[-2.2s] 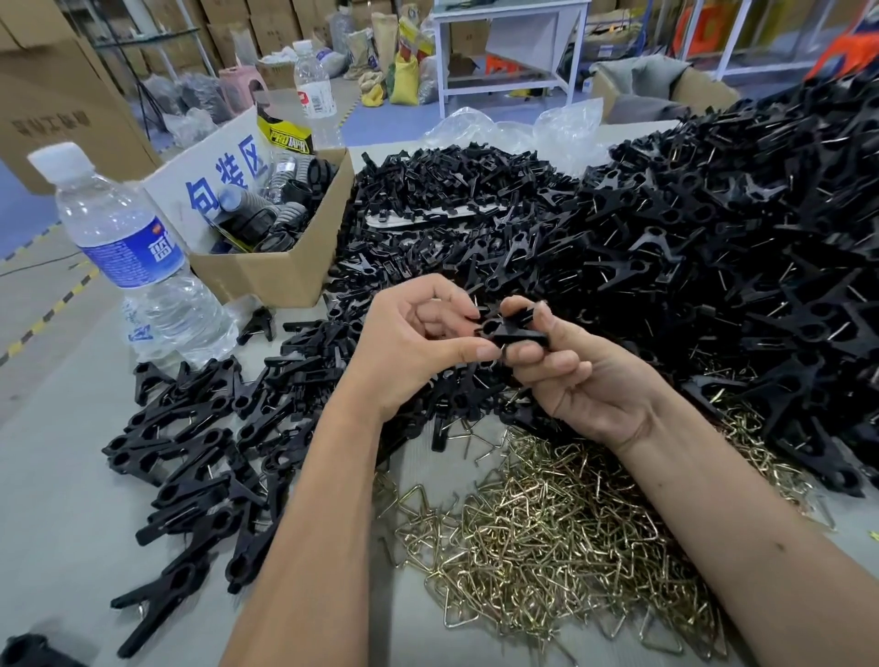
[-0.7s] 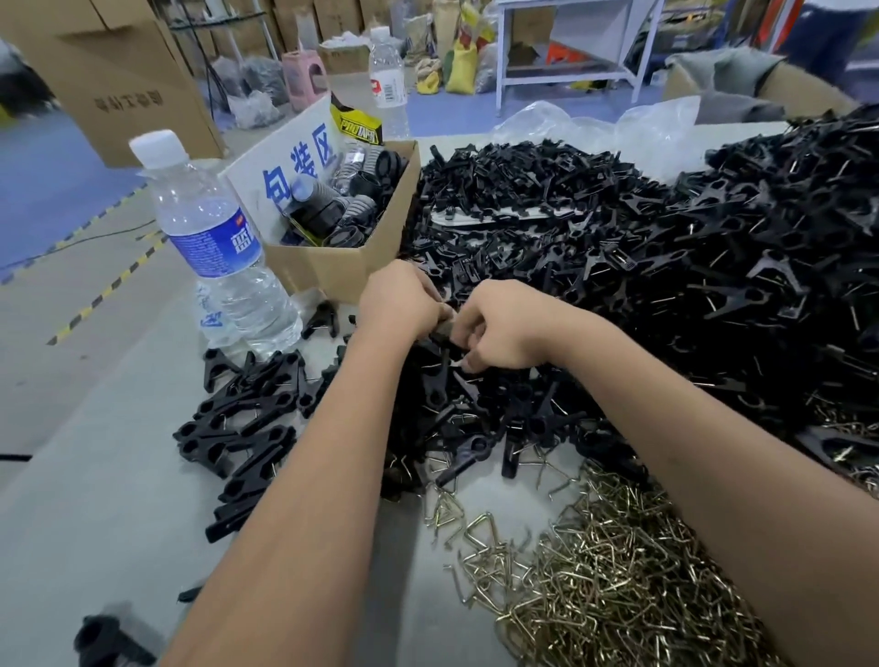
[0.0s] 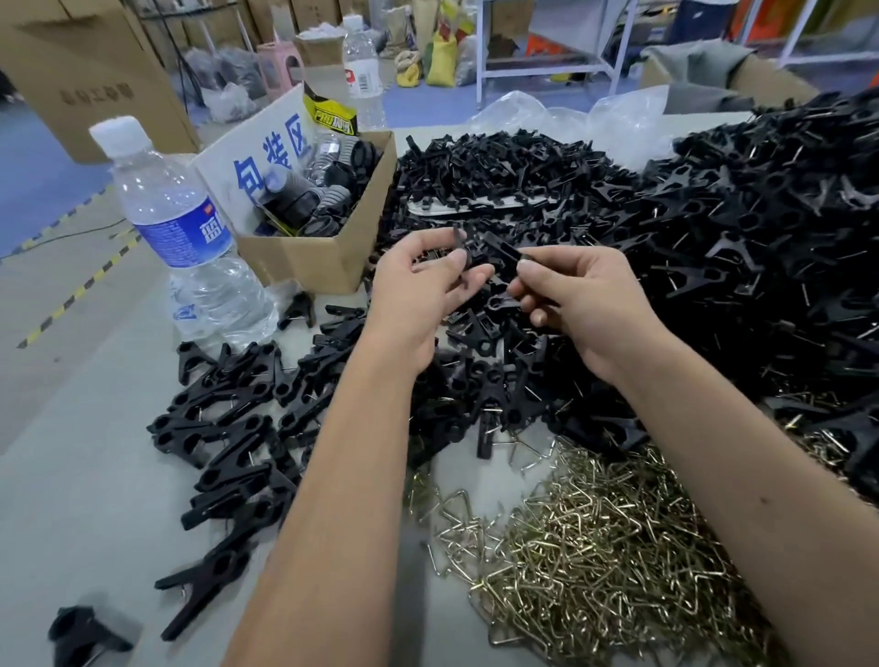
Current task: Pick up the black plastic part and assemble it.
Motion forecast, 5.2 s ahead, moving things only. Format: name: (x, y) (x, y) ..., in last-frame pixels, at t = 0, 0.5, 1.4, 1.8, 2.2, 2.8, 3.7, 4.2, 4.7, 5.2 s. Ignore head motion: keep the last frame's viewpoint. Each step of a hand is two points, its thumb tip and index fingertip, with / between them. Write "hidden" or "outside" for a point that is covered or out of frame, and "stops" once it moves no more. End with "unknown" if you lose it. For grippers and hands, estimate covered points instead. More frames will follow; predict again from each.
black plastic clamp half: (457, 252) (538, 310) (524, 286) (462, 264) (464, 277) (536, 332) (577, 340) (594, 340) (624, 258) hidden
black plastic clamp half: (504, 252) (565, 311) (549, 313) (479, 286) (504, 298) (541, 317) (577, 320) (594, 320) (639, 234) hidden
brass wire spring: hidden hidden hidden hidden (469, 483) (564, 331) (591, 325) (608, 327) hidden hidden
left hand: (460, 261)/(460, 245) (542, 328)/(539, 317) (548, 305)/(540, 285) (485, 284)/(473, 273) (484, 299)/(471, 278) (529, 357)/(529, 318) (564, 348)/(551, 308) (561, 343)/(520, 307) (510, 295)/(484, 284) (328, 313)/(362, 303)
right hand: (520, 269)/(512, 264) (579, 315)/(563, 308) (548, 330)/(544, 301) (468, 475)/(455, 467) (465, 458)/(465, 466) (566, 319)/(575, 325) (611, 326)/(550, 301) (623, 318)/(589, 298) (621, 250)/(594, 240) (442, 268)/(428, 270)

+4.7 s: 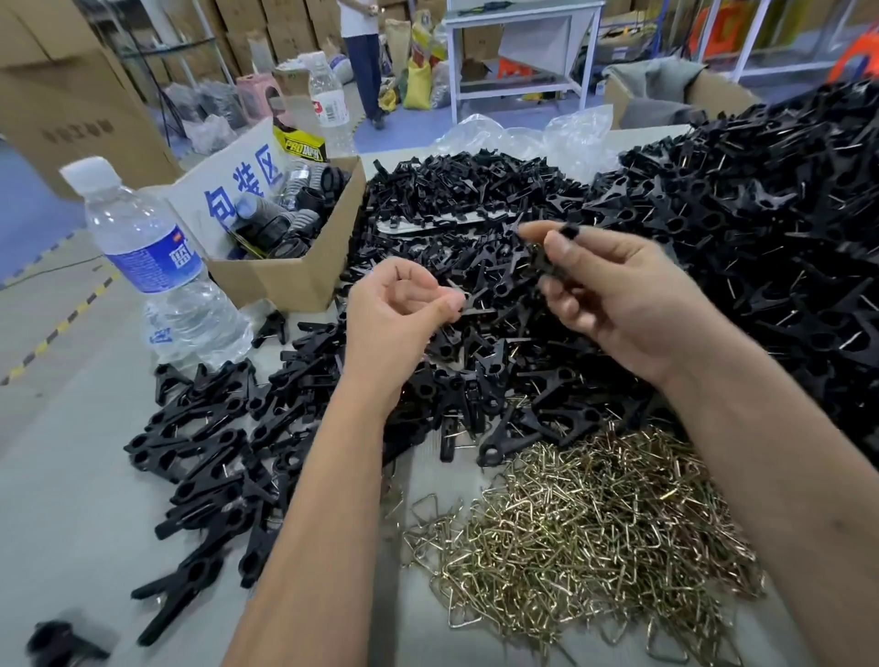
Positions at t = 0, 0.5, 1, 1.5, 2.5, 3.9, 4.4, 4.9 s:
black plastic clamp half: hidden hidden hidden hidden (490, 324) (427, 292) (443, 300) (490, 341)
black plastic clamp half: hidden hidden hidden (404, 259) (512, 322) (432, 280) (440, 287) (488, 327)
brass wire spring: hidden hidden hidden hidden hidden hidden (454, 356) (504, 335)
left hand: (459, 301)/(434, 292) (296, 329)/(327, 317) (331, 324)/(334, 322) (358, 300)/(359, 286) (485, 336)/(498, 313) (430, 299)/(414, 285) (439, 311)/(422, 286) (486, 355)/(477, 317)
right hand: (545, 254)/(524, 247) (400, 281)/(387, 283) (380, 297)/(385, 297) (416, 270)/(396, 274) (514, 327)/(515, 304) (414, 498)/(406, 486) (468, 353)/(455, 344) (511, 325)/(521, 332)

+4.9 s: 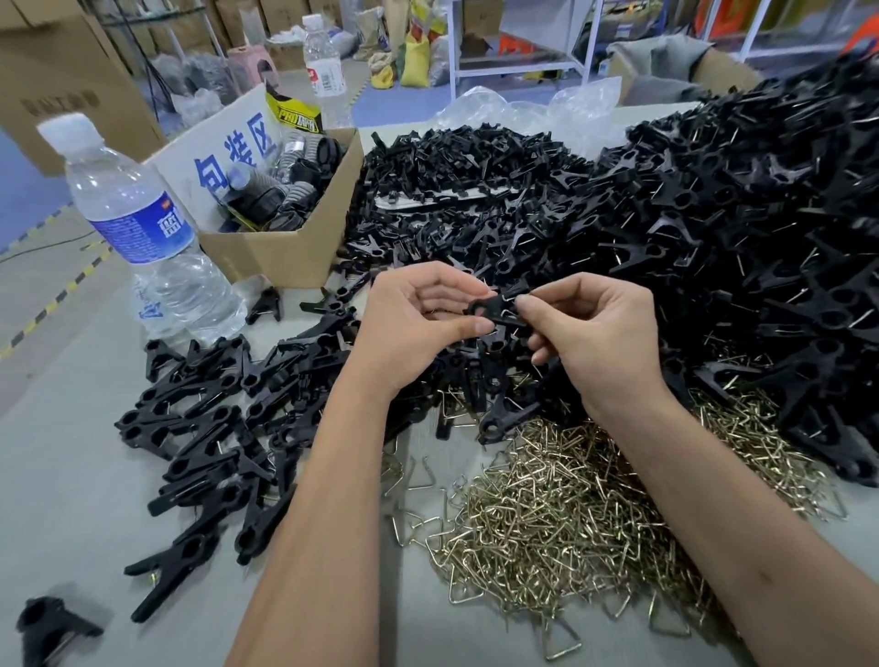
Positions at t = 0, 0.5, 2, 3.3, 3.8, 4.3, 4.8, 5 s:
black plastic clamp half: (496, 318) (497, 321) (573, 210) hidden hidden hidden hidden hidden
black plastic clamp half: (494, 303) (499, 305) (581, 186) hidden hidden hidden hidden hidden
black plastic clamp half: hidden hidden hidden (391, 268) (417, 249) (503, 299) stops
black plastic clamp half: hidden hidden hidden hidden (452, 236) (529, 269) (524, 292) (521, 293)
left hand: (492, 331)/(483, 292) (493, 333)/(486, 294) (443, 273)/(436, 265) (373, 264)/(391, 258) (436, 257)/(430, 239) (496, 310)/(497, 296) (492, 302)/(498, 291) (491, 305)/(499, 296)
right hand: (518, 301)/(528, 309) (524, 303)/(534, 312) (569, 205)/(561, 194) (420, 265)/(419, 263) (449, 242)/(432, 246) (525, 271)/(505, 270) (529, 300)/(528, 287) (529, 300)/(530, 293)

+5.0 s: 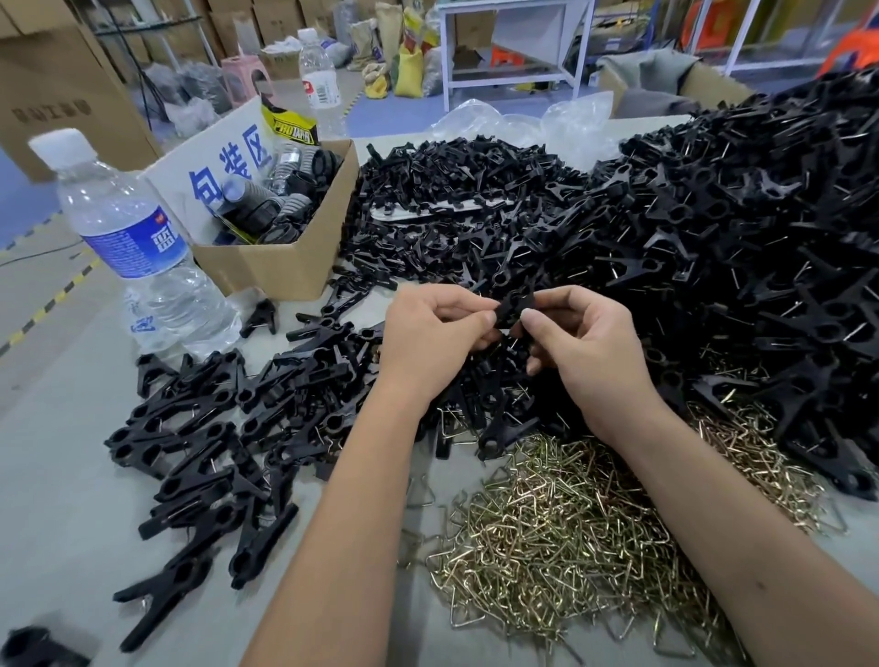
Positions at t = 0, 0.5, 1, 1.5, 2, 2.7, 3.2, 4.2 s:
black plastic clamp half: (500, 315) (503, 314) (505, 313) (504, 311) (505, 317) (444, 296) (443, 308) (504, 338)
black plastic clamp half: (518, 307) (520, 306) (521, 306) (523, 304) (518, 315) (441, 281) (444, 294) (507, 319)
brass wire spring: hidden hidden hidden hidden hidden hidden (469, 334) (518, 331)
left hand: (487, 318)/(495, 309) (492, 321)/(492, 320) (498, 320)/(496, 321) (493, 321)/(492, 321) (505, 314)/(498, 321) (449, 305)/(425, 282) (450, 323)/(426, 300) (499, 355)/(482, 308)
right hand: (526, 313)/(527, 307) (519, 320)/(523, 315) (520, 320)/(525, 318) (528, 317)/(528, 315) (528, 311)/(514, 314) (408, 508)/(408, 494) (485, 341)/(482, 335) (523, 329)/(501, 308)

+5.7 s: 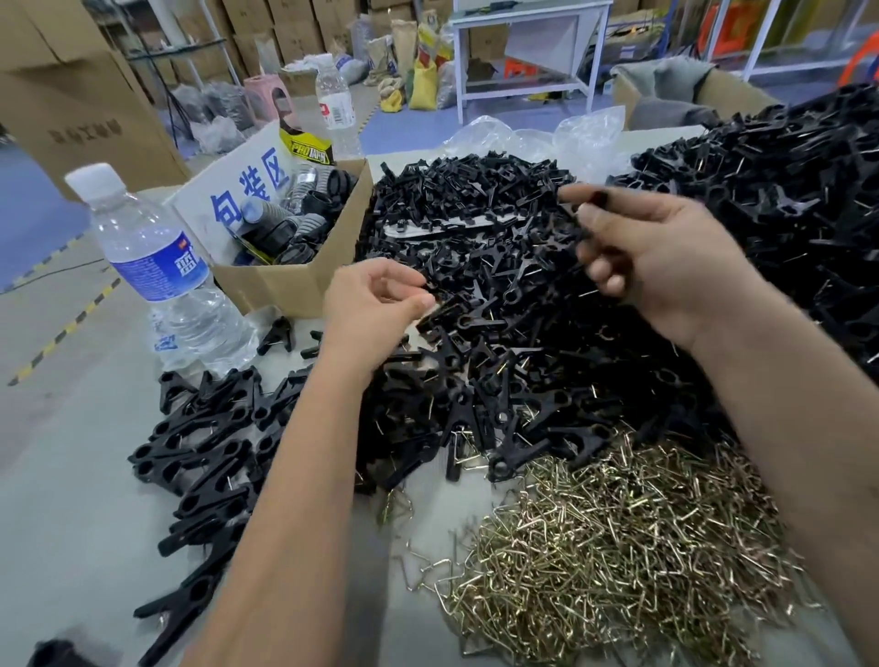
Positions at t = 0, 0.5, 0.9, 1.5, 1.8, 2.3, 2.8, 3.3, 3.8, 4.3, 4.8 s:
black plastic clamp half: hidden hidden hidden (440, 262) (461, 305) (509, 336) (515, 328) (511, 341) (475, 321) (475, 321) (509, 343)
black plastic clamp half: hidden hidden hidden (482, 251) (522, 299) (527, 331) (526, 329) (515, 329) (473, 308) (474, 306) (511, 325)
brass wire spring: hidden hidden hidden hidden hidden hidden hidden hidden hidden (474, 399) (540, 321)
left hand: (431, 301)/(423, 285) (403, 298)/(404, 282) (403, 297)/(401, 292) (441, 282)/(443, 253) (475, 303)/(472, 293) (506, 348)/(508, 322) (522, 351)/(512, 326) (509, 348)/(492, 323) (477, 336)/(458, 299) (470, 331)/(456, 309) (500, 364)/(485, 328)
right hand: (574, 224)/(559, 208) (421, 274)/(415, 250) (450, 255)/(429, 255) (473, 252)/(478, 212) (512, 321)/(518, 277) (533, 348)/(529, 314) (533, 346)/(527, 317) (533, 340)/(554, 333) (494, 513)/(505, 516) (479, 408)/(474, 399) (534, 329)/(534, 333)

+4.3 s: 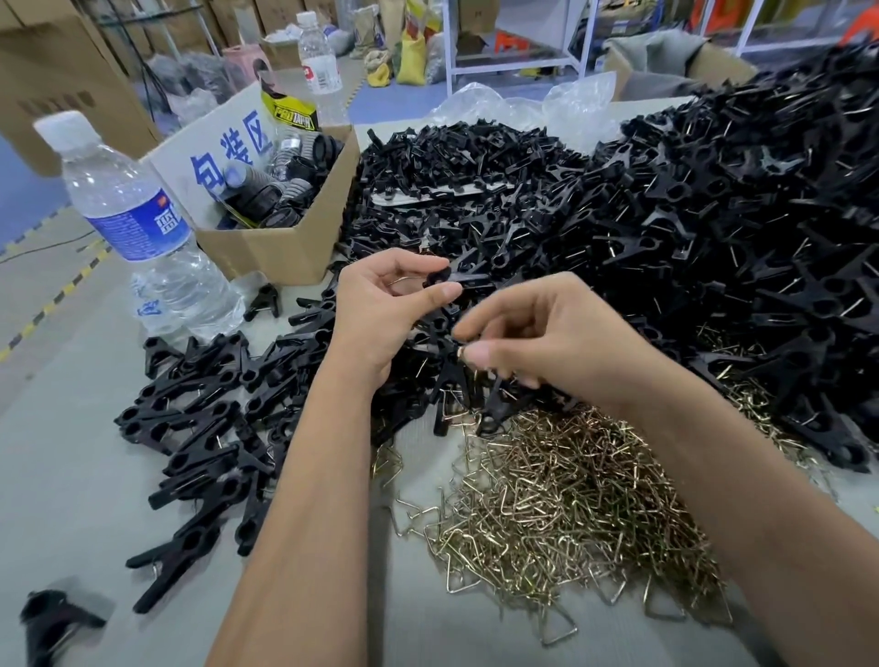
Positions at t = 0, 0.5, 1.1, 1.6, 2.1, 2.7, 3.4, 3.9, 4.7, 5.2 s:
black plastic clamp half: (464, 281) (498, 302) (502, 314) (507, 309) (530, 315) hidden hidden hidden hidden hidden
black plastic clamp half: (463, 265) (499, 284) (506, 294) (513, 287) (529, 296) hidden hidden hidden hidden hidden
brass wire spring: (463, 353) (529, 278) (519, 306) (522, 297) (541, 303) hidden hidden hidden hidden hidden
black plastic clamp half: hidden hidden hidden hidden hidden hidden hidden (408, 216) (479, 270) (482, 281)
black plastic clamp half: hidden hidden hidden hidden hidden hidden (421, 246) (426, 216) (499, 274) (499, 288)
left hand: (459, 291)/(444, 268) (488, 322)/(474, 287) (502, 333)/(486, 305) (509, 314)/(462, 272) (507, 326)/(466, 285) (398, 243)/(391, 227) (401, 255)/(402, 239) (419, 236)/(412, 232) (478, 284)/(481, 251) (485, 298)/(485, 266)
right hand: (468, 362)/(463, 353) (522, 287)/(523, 291) (521, 300)/(522, 311) (539, 302)/(484, 283) (547, 301)/(517, 286) (573, 157)/(584, 142) (434, 246)/(421, 239) (438, 203)/(432, 211) (496, 292)/(503, 289) (496, 310)/(502, 284)

